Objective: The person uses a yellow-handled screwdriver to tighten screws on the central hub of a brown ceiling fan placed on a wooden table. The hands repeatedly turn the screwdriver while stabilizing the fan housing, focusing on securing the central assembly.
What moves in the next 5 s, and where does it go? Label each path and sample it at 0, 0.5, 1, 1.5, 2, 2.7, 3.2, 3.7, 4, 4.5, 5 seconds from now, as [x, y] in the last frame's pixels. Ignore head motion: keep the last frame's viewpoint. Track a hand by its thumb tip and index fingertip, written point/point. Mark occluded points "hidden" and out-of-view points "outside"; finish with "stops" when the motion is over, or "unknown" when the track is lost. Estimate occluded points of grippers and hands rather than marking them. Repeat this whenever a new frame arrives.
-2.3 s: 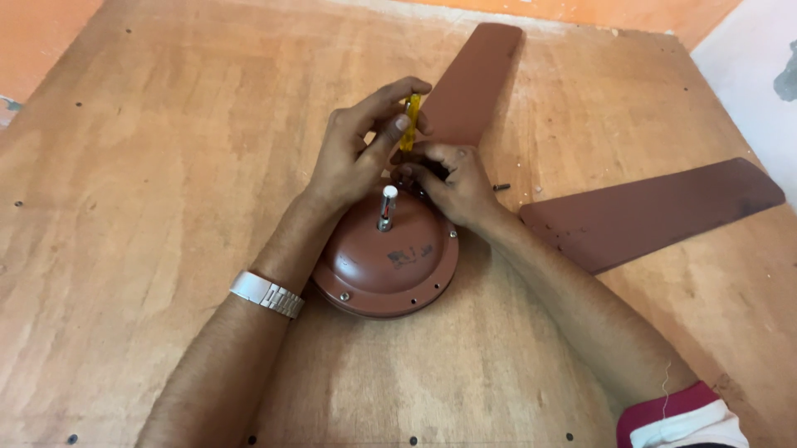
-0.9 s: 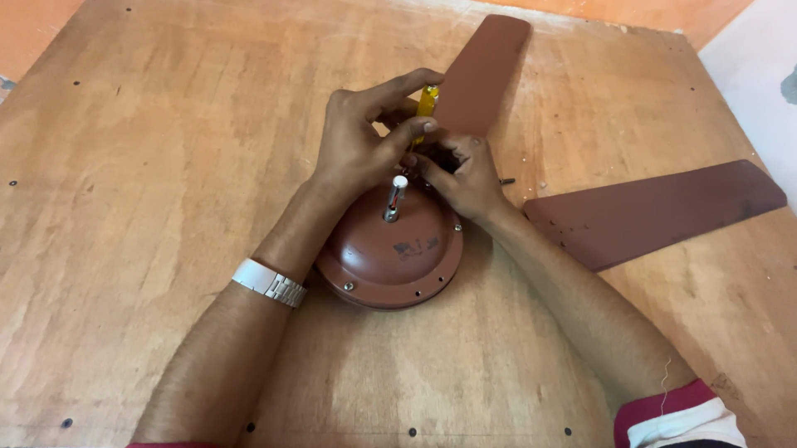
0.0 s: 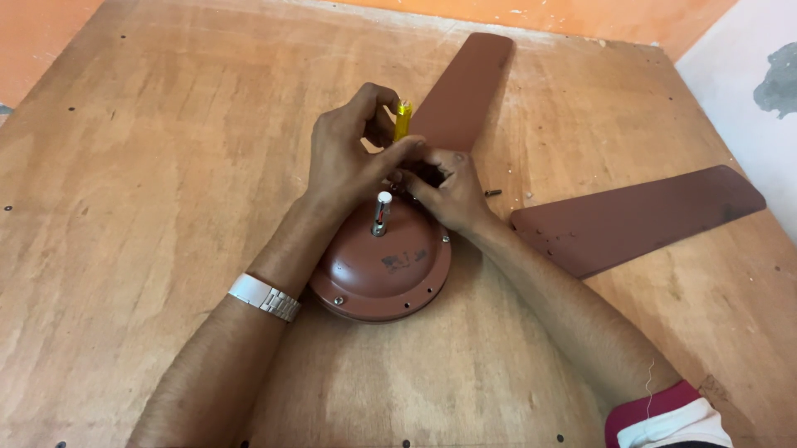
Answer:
left hand: [419, 140]/[395, 106] [411, 140]/[413, 79] [390, 133]/[423, 102] [392, 129]/[418, 99] [402, 126]/[423, 95] [405, 132]/[431, 94] [402, 133]/[426, 99] [416, 139]/[417, 99] [420, 146]/[412, 104] [414, 137]/[417, 88] [400, 124]/[423, 91]

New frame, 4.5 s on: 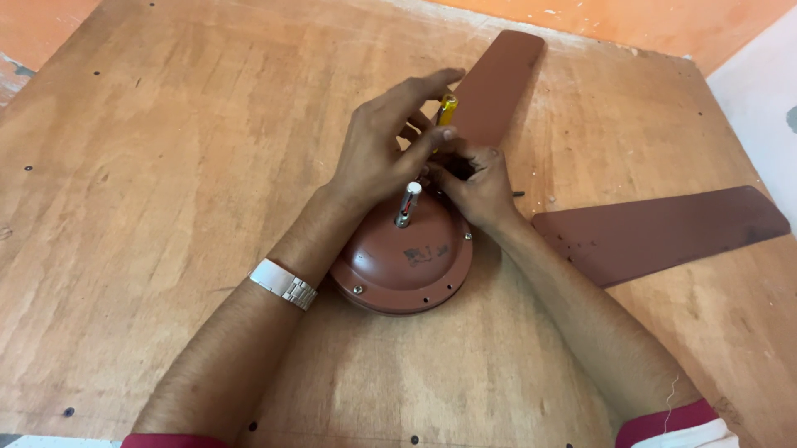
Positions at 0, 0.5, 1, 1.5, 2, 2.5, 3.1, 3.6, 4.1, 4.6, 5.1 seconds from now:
left hand: [447, 132]/[456, 81] [434, 117]/[462, 85] [446, 125]/[447, 87] [438, 122]/[457, 79] [437, 120]/[460, 87] [450, 127]/[448, 85] [444, 130]/[463, 76] [440, 121]/[466, 91] [444, 122]/[465, 92] [448, 124]/[457, 87] [442, 118]/[456, 87]
right hand: [427, 165]/[424, 159] [427, 165]/[421, 162] [425, 164]/[423, 159] [430, 162]/[426, 157] [430, 162]/[423, 162] [430, 162]/[427, 157] [430, 162]/[426, 159] [430, 164]/[422, 160] [429, 164]/[423, 164] [432, 157]/[423, 157] [436, 151]/[420, 137]

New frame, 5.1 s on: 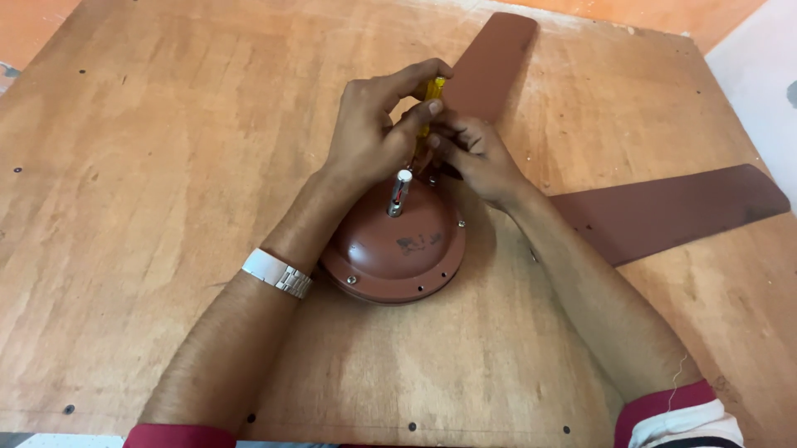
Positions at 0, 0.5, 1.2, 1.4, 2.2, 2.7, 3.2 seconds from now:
left hand: [433, 105]/[445, 72] [434, 106]/[446, 68] [431, 107]/[448, 71] [432, 108]/[446, 71] [443, 117]/[437, 68] [426, 100]/[440, 57] [434, 112]/[438, 71]

